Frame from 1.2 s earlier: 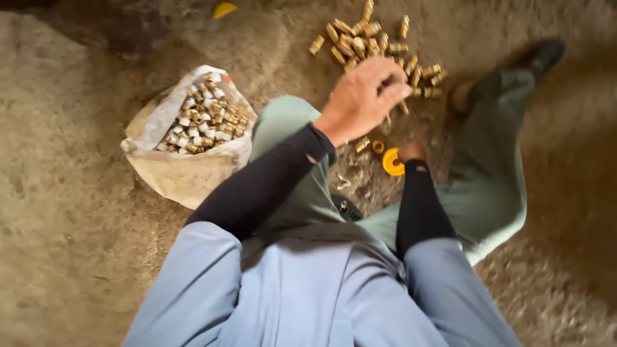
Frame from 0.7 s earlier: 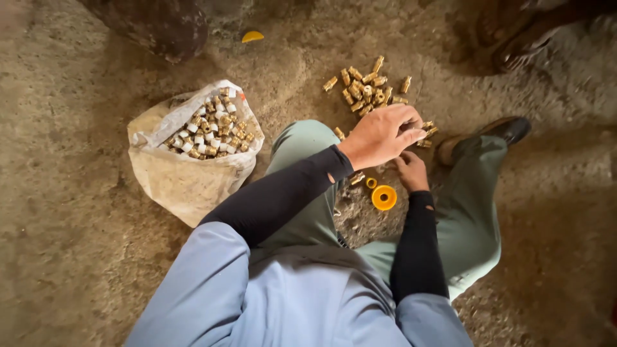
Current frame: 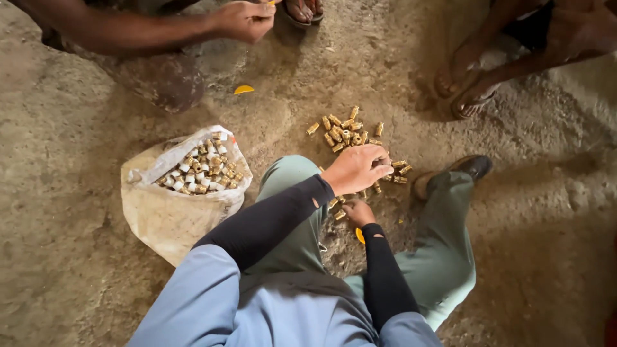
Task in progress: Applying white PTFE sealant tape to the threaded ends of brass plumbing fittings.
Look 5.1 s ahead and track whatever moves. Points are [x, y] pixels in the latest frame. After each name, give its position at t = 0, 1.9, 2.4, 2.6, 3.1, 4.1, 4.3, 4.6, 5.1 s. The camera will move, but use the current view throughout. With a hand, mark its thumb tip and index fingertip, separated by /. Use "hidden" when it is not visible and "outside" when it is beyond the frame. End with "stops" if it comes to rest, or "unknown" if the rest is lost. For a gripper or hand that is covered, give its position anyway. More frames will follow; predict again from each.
white PTFE tape roll with yellow core: hidden hidden [278, 86] [356, 150] [400, 204] [373, 199] [369, 201] [370, 184] [375, 175]
yellow plastic spool disc: hidden [256, 63] [277, 87] [354, 141] [403, 197] [386, 194] [383, 194] [379, 174] [372, 171]
left hand: [391, 171]/[383, 167] [242, 46]/[231, 46] [279, 93]/[255, 73] [353, 158]/[353, 124] [418, 218]/[426, 196] [396, 184]/[373, 194] [397, 183]/[372, 194] [387, 162]/[379, 177] [379, 145]/[388, 165]
right hand: [344, 207]/[346, 204] [342, 212]/[346, 209] [350, 193]/[351, 191] [369, 179]/[361, 178] [386, 209]/[379, 202] [374, 202]/[380, 204] [369, 206]/[377, 212] [367, 200]/[370, 219] [381, 197]/[389, 194]

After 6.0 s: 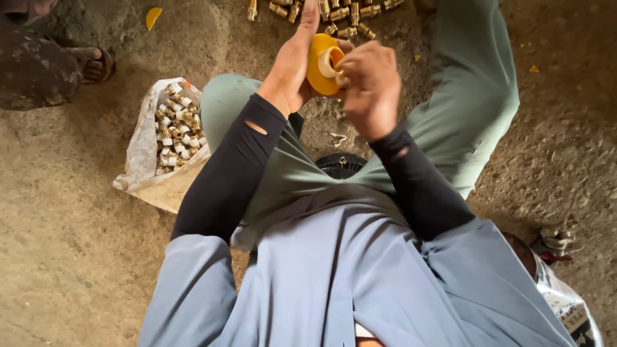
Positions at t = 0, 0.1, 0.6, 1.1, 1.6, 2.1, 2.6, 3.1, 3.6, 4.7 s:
white PTFE tape roll with yellow core: [331, 62] [326, 52] [325, 52] [332, 59] [325, 55] [353, 58] [356, 57] [359, 56] [362, 55] [371, 61]
yellow plastic spool disc: [324, 65] [319, 57] [317, 57] [326, 65] [323, 61] [354, 57] [363, 49] [364, 53] [368, 50] [381, 53]
left hand: [305, 7]/[343, 44] [295, 4]/[342, 40] [298, 5]/[336, 36] [316, 12]/[341, 46] [320, 32]/[335, 24] [350, 51]/[332, 36] [351, 66]/[349, 49] [351, 74]/[355, 50] [356, 75]/[356, 42] [370, 75]/[385, 47]
right hand: [353, 65]/[348, 66] [380, 51]/[370, 51] [334, 70]/[338, 59] [350, 63]/[352, 63] [376, 43]/[382, 37] [368, 48]/[369, 51] [372, 39]/[362, 58] [369, 52]/[364, 56] [380, 41]/[363, 48] [384, 60]/[375, 56]

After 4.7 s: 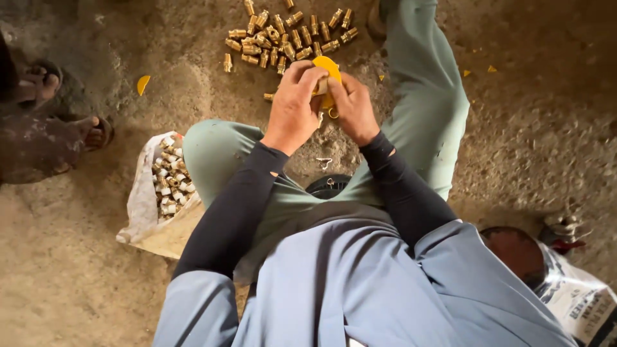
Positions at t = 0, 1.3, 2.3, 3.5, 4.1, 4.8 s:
white PTFE tape roll with yellow core: [321, 85] [318, 80] [319, 82] [321, 83] [309, 70] [293, 52]
yellow plastic spool disc: [328, 75] [325, 70] [326, 70] [335, 74] [354, 115] [340, 126]
left hand: [321, 97]/[324, 71] [318, 93]/[316, 67] [320, 92]/[317, 66] [327, 93]/[315, 73] [296, 66]/[293, 67] [299, 61]/[292, 49]
right hand: [334, 80]/[327, 79] [330, 76]/[321, 75] [328, 79]/[323, 81] [332, 74]/[324, 74] [358, 112]/[363, 106] [330, 62]/[328, 45]

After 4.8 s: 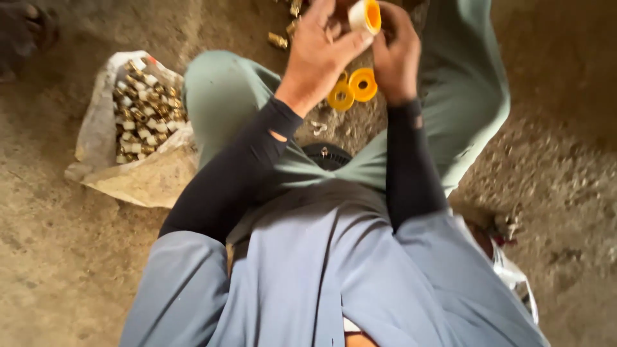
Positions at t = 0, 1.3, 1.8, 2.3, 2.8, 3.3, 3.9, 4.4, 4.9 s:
white PTFE tape roll with yellow core: [364, 16] [375, 78] [381, 76] [388, 65] [361, 89] [368, 89] [370, 54] [348, 39] [389, 59]
brass threaded fitting: [278, 40] [278, 40] [278, 40] [278, 40] [278, 40] [278, 40] [278, 40] [258, 39] [314, 72]
left hand: [368, 31]/[363, 12] [378, 75]/[383, 65] [383, 77]/[378, 73] [373, 63]/[366, 63] [364, 45]/[357, 46] [358, 53]/[356, 39] [258, 24]/[252, 11] [255, 39]/[253, 30] [289, 61]/[312, 48]
right hand: [375, 34]/[380, 13] [371, 93]/[373, 85] [375, 89]/[379, 83] [388, 79]/[391, 73] [366, 98]/[358, 90] [364, 109]/[360, 105] [375, 68]/[362, 63] [358, 36]/[343, 46] [404, 61]/[380, 60]

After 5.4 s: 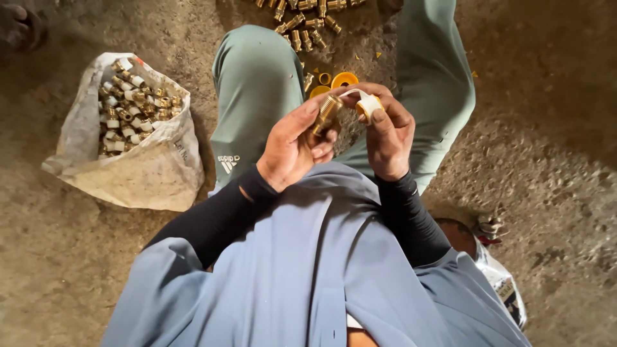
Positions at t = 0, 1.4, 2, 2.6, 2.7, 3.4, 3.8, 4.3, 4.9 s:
white PTFE tape roll with yellow core: [369, 109] [363, 135] [360, 158] [383, 137] [373, 104] [345, 139] [381, 110] [353, 95] [349, 106]
brass threaded fitting: [326, 114] [330, 115] [337, 109] [342, 125] [349, 130] [344, 112] [344, 123] [341, 128] [338, 119]
left hand: [311, 103]/[342, 92] [312, 102]/[348, 102] [346, 123]/[341, 94] [348, 130]/[337, 115] [352, 134]/[341, 121] [345, 102]/[333, 93] [345, 113]/[334, 109] [341, 120]/[333, 112] [343, 119]/[332, 98]
right hand: [379, 111]/[361, 116] [372, 146]/[358, 145] [361, 162]/[354, 162] [384, 139]/[368, 121] [389, 129]/[372, 114] [346, 146]/[339, 135] [387, 126]/[366, 107] [362, 119]/[352, 115] [348, 128]/[342, 117]

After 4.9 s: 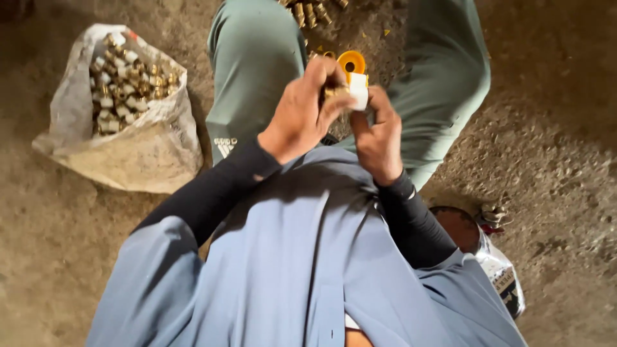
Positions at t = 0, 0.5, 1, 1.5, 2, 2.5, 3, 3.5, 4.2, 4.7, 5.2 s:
white PTFE tape roll with yellow core: [358, 83] [375, 38] [319, 73] [298, 79] [333, 45] [328, 81] [323, 120] [307, 117] [311, 109] [338, 76] [336, 52]
brass threaded fitting: [345, 97] [380, 167] hidden hidden hidden hidden hidden hidden hidden hidden hidden
brass threaded fitting: hidden hidden hidden hidden outside [325, 85] [321, 97] [314, 78] [316, 73] [324, 87] [221, 15]
left hand: [351, 97]/[340, 74] [354, 142]/[364, 125] [137, 110]/[133, 108] [214, 7]/[209, 7] outside [329, 100]/[333, 70] [325, 116]/[326, 83] [316, 76]/[314, 68] [319, 72]/[314, 60] [325, 97]/[328, 63] [218, 38]/[216, 6]
right hand: [356, 107]/[349, 95] [373, 62]/[377, 61] [318, 77]/[319, 76] [298, 80]/[299, 80] [322, 60]/[319, 51] [326, 105]/[325, 94] [332, 117]/[319, 118] [324, 118]/[314, 121] [325, 108]/[309, 111] [330, 96]/[332, 84] [336, 62]/[340, 61]

